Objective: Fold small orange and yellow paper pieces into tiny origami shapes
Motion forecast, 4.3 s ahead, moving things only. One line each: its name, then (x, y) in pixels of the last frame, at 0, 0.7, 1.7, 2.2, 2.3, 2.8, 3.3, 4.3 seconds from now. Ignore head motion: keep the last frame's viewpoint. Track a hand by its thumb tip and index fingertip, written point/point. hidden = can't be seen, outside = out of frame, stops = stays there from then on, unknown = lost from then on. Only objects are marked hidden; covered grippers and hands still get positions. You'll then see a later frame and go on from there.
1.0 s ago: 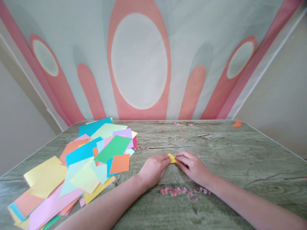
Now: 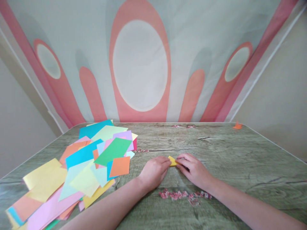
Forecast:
left hand: (169, 168)/(174, 165) (169, 168)/(173, 165) (170, 168)/(173, 165) (173, 173)/(172, 164) stops
right hand: (179, 165)/(175, 163) (180, 165)/(176, 163) (177, 169)/(171, 164) (177, 169)/(170, 165) (178, 170)/(171, 166) (186, 168)/(183, 165) (184, 164)/(176, 159) (179, 165)/(172, 161)

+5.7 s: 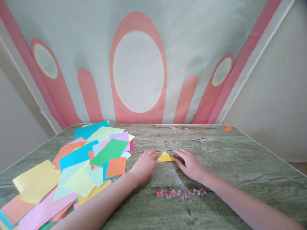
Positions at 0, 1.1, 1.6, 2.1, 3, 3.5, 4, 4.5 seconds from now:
left hand: (155, 165)/(159, 164) (159, 162)/(161, 157) (155, 159)/(157, 160) (160, 164)/(162, 164) (160, 161)/(158, 165) (161, 163)/(164, 158) (160, 163)/(163, 161) (159, 160)/(161, 158)
right hand: (179, 160)/(172, 153) (170, 163)/(171, 160) (172, 160)/(166, 161) (175, 160)/(166, 157) (171, 158)/(174, 163) (171, 156)/(174, 161) (169, 158)/(173, 161) (172, 157)/(172, 159)

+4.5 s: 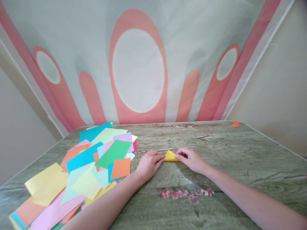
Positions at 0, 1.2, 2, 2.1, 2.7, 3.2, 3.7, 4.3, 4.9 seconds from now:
left hand: (163, 160)/(166, 158) (165, 162)/(167, 160) (165, 161)/(167, 158) (165, 161)/(167, 159) (166, 163)/(168, 161) (167, 166)/(173, 160) stops
right hand: (176, 156)/(177, 158) (175, 160)/(170, 158) (175, 159)/(170, 155) (175, 159)/(170, 155) (174, 159)/(169, 155) (174, 159)/(169, 154) (174, 159)/(169, 154) (175, 159)/(171, 153) (175, 161)/(170, 158)

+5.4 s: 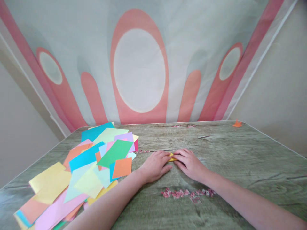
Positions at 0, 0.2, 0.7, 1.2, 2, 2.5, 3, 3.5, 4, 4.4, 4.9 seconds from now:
left hand: (172, 167)/(174, 159) (172, 165)/(174, 158) (169, 161)/(173, 154) (170, 162)/(172, 154) (170, 163)/(171, 155) (170, 164)/(173, 157) (168, 162)/(168, 161) (162, 165)/(161, 162) (161, 162)/(162, 162) (162, 162)/(161, 163) (163, 161)/(165, 156)
right hand: (176, 162)/(171, 158) (177, 161)/(171, 157) (174, 161)/(169, 156) (176, 160)/(169, 157) (179, 158)/(173, 156) (177, 159)/(171, 156) (176, 159)/(172, 157) (178, 157)/(174, 157) (181, 157)/(179, 159) (184, 157)/(179, 159) (177, 159)/(172, 150)

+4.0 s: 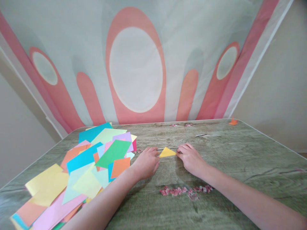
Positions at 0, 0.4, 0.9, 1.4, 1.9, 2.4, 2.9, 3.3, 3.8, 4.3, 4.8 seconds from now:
left hand: (159, 161)/(160, 161) (160, 161)/(159, 162) (162, 160)/(163, 155) (161, 161)/(164, 160) (163, 162)/(166, 158) (163, 162)/(166, 157) (164, 164)/(165, 156) (166, 166)/(166, 157) (163, 156)/(162, 161) (162, 154)/(159, 155) (165, 163)/(168, 161)
right hand: (179, 156)/(177, 158) (181, 155)/(177, 158) (175, 158)/(170, 149) (176, 159)/(170, 152) (175, 158)/(172, 160) (177, 157)/(173, 158) (176, 157)/(173, 158) (177, 157)/(174, 158) (174, 154)/(174, 158) (173, 153)/(175, 156) (173, 155)/(175, 155)

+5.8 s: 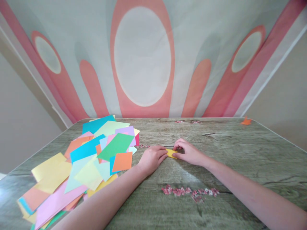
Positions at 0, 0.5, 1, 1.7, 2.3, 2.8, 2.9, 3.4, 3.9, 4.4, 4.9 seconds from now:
left hand: (167, 155)/(169, 154) (167, 155)/(170, 153) (165, 153)/(167, 147) (166, 152)/(166, 146) (166, 152)/(166, 147) (165, 151)/(166, 146) (165, 151)/(165, 146) (164, 150)/(165, 145) (175, 164)/(174, 154) stops
right hand: (174, 155)/(174, 152) (173, 153)/(173, 151) (174, 153)/(172, 151) (174, 152)/(173, 151) (173, 152)/(172, 152) (174, 152)/(173, 153) (174, 152)/(173, 153) (175, 148)/(176, 151) stops

